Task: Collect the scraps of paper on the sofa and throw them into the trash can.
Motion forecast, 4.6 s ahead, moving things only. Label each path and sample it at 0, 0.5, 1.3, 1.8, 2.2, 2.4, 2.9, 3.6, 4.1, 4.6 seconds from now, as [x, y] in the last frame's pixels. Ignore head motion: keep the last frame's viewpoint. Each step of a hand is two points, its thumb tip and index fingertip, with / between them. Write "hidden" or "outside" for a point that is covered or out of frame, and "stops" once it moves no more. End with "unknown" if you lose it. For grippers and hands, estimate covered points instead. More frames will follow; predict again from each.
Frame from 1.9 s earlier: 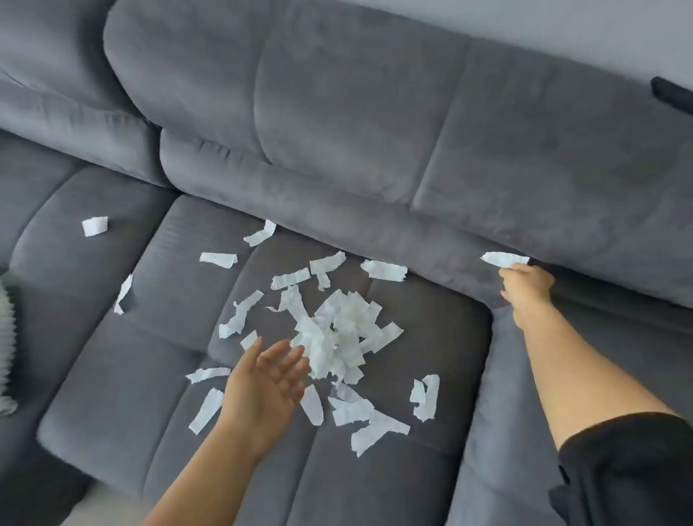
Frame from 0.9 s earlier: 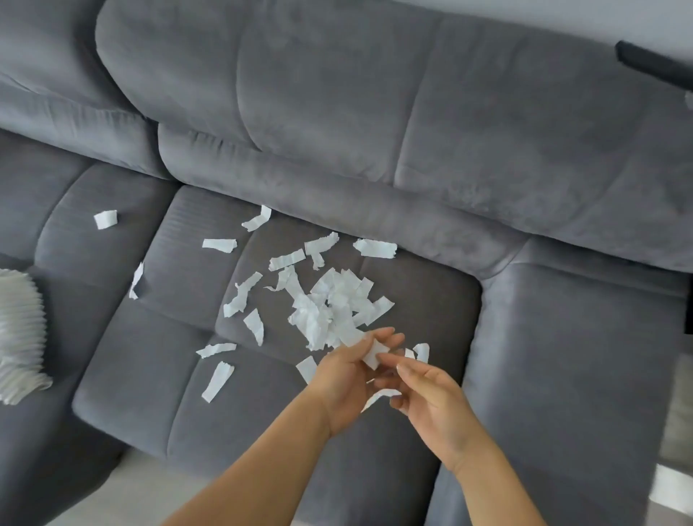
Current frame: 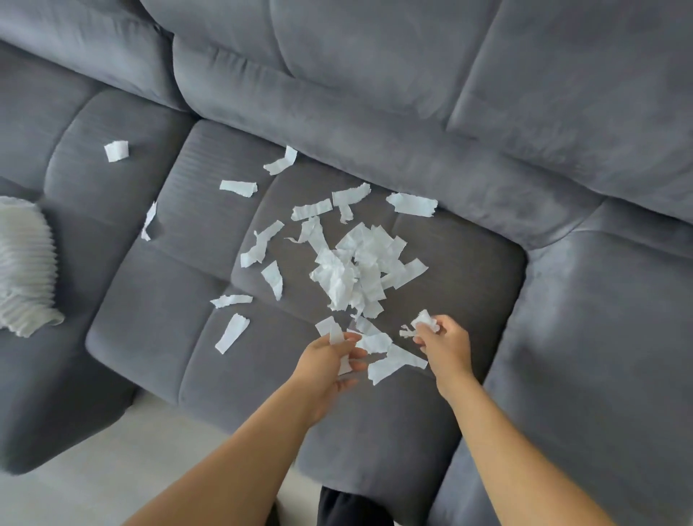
first bunch of white paper scraps: [339, 347] [328, 313] [276, 332] [277, 337] [284, 371] [284, 368] [270, 373] [317, 391] [330, 397] [319, 401]
wide white paper strip: [413, 204] [413, 204] [401, 199] [294, 296] hidden hidden hidden hidden hidden hidden
short white paper scrap: [325, 325] [325, 325] [325, 325] [325, 325] [325, 325] [325, 333] [288, 341] hidden hidden hidden
torn white paper strip: [384, 368] [384, 368] [384, 368] [384, 368] [384, 368] [384, 368] [384, 368] [382, 370] [380, 370] [317, 394]
left hand: [356, 347]/[361, 342] [353, 333]/[368, 316] [283, 338]/[293, 320] [281, 325]/[296, 319] [295, 360]/[308, 364] [292, 359]/[303, 361] [273, 357]/[291, 364] [320, 382]/[331, 377] [331, 387]/[345, 390] [318, 380]/[339, 389]
right hand: [421, 328]/[419, 331] [332, 322]/[328, 300] [389, 213]/[384, 204] [294, 300]/[292, 300] [286, 376]/[283, 370] [318, 349]/[324, 340] [292, 354]/[290, 364] [389, 375]/[385, 373] [388, 375]/[396, 365] [318, 397]/[321, 391]

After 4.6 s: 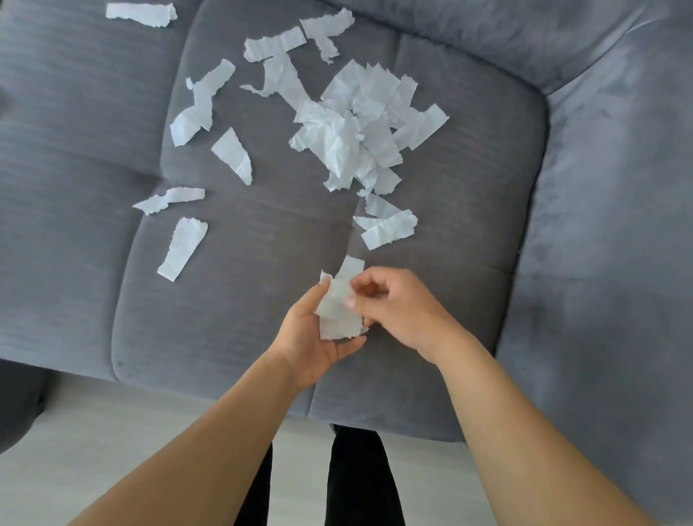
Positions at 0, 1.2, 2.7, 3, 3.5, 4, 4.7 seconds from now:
first bunch of white paper scraps: [340, 309] [275, 293] [82, 256] [173, 259] [305, 255] [329, 250] [343, 247]
left hand: [335, 280]/[363, 290] [275, 274]/[304, 271] [76, 229]/[118, 235] [164, 242]/[199, 238] [305, 233]/[323, 234] [339, 246]/[339, 240] [352, 242]/[354, 233]
right hand: [343, 299]/[345, 291] [304, 244]/[299, 240] [91, 279]/[86, 267] [302, 195]/[297, 186] [356, 205]/[357, 208] [418, 137]/[443, 88] [373, 193]/[376, 196]

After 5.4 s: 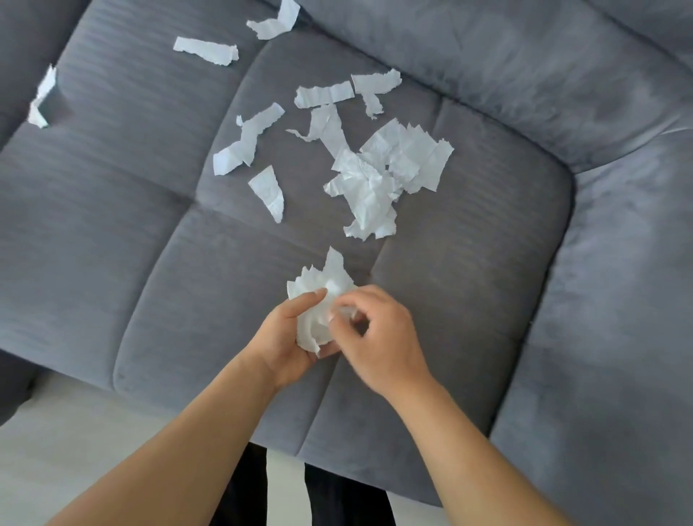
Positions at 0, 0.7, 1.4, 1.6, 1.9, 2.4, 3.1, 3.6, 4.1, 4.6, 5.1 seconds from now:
first bunch of white paper scraps: [321, 304] [259, 327] outside outside outside outside outside outside outside hidden hidden
left hand: [329, 292]/[350, 296] [187, 348]/[222, 326] outside outside outside outside outside outside outside outside [231, 274]/[245, 283]
right hand: [332, 315]/[330, 310] [196, 318]/[199, 323] outside outside outside outside outside outside outside outside [373, 292]/[378, 282]

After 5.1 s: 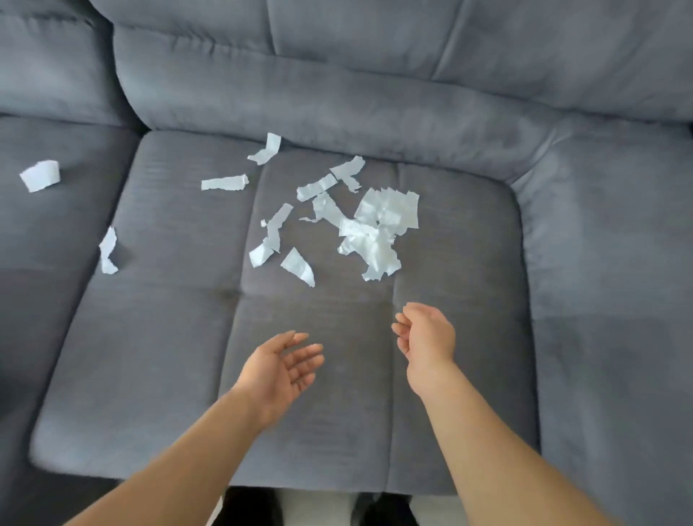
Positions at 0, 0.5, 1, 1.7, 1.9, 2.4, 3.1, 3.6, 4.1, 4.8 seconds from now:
second bunch of white paper scraps: [371, 245] [371, 245] [376, 258] [347, 286] [356, 305] [348, 316] [329, 335] [337, 332] stops
left hand: [295, 336]/[307, 340] [331, 316]/[353, 321] [342, 291]/[365, 304] [345, 262]/[369, 279] [358, 284]/[370, 290] [357, 289]/[371, 293] [331, 310]/[349, 309] [341, 307]/[355, 307] [340, 307]/[353, 316] [336, 305]/[356, 315]
right hand: [405, 313]/[406, 305] [367, 270]/[404, 251] [376, 287]/[380, 290] [355, 300]/[356, 301] [359, 285]/[360, 292] [370, 259]/[367, 259] [340, 311]/[339, 308] [350, 280]/[345, 274] [337, 292]/[335, 299] [352, 312]/[350, 311]

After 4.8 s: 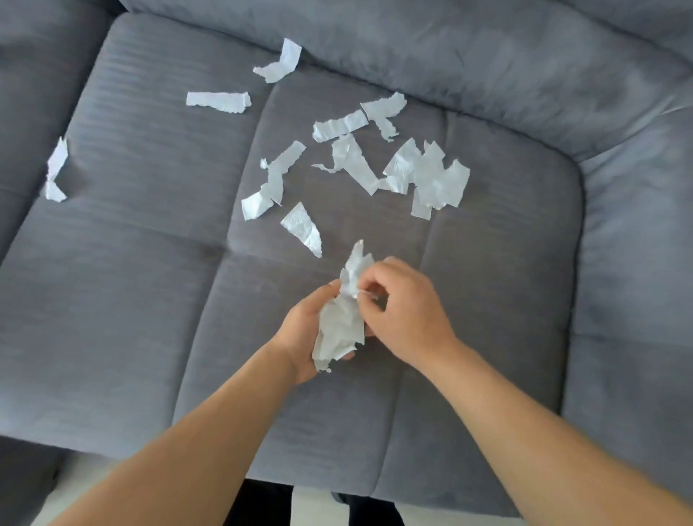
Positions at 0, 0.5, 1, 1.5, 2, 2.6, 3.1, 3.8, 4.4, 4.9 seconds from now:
second bunch of white paper scraps: [340, 323] [342, 332] [344, 328] [334, 330] [296, 310] [298, 305] [309, 299] [310, 296] [313, 296] [317, 292]
left hand: [346, 286]/[369, 303] [357, 301]/[369, 305] [350, 300]/[374, 303] [340, 292]/[370, 309] [305, 281]/[317, 274] [305, 270]/[309, 291] [310, 280]/[320, 262] [307, 254]/[339, 261] [309, 265]/[324, 269] [311, 266]/[327, 259]
right hand: [365, 299]/[363, 298] [414, 231]/[432, 188] [443, 201]/[440, 196] [339, 299]/[349, 311] [437, 184]/[460, 136] [406, 188]/[399, 183] [393, 190]/[402, 160] [306, 270]/[303, 263] [372, 183]/[367, 196] [345, 183]/[346, 185]

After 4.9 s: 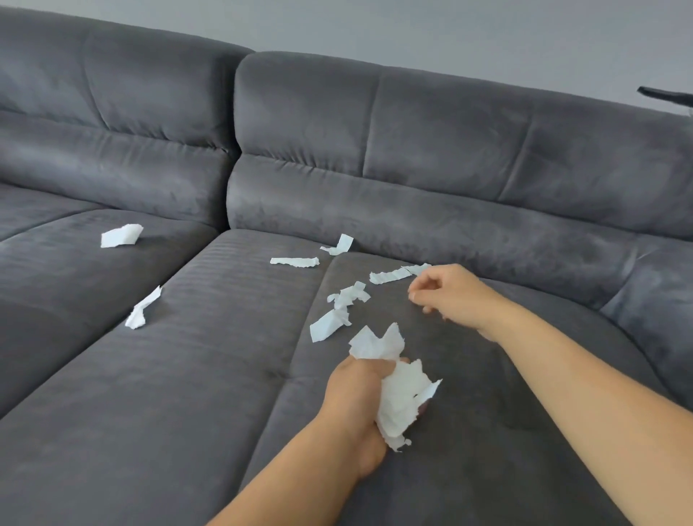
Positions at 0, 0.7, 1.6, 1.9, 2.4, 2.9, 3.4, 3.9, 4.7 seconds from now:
second bunch of white paper scraps: [405, 399] [394, 389] [384, 449] outside hidden hidden hidden hidden hidden
left hand: [397, 360]/[411, 356] [394, 355]/[412, 355] [380, 384]/[418, 392] [270, 455]/[349, 474] unknown
right hand: [411, 296]/[411, 298] [432, 268]/[428, 275] [393, 382]/[375, 358] [331, 440]/[286, 435] unknown

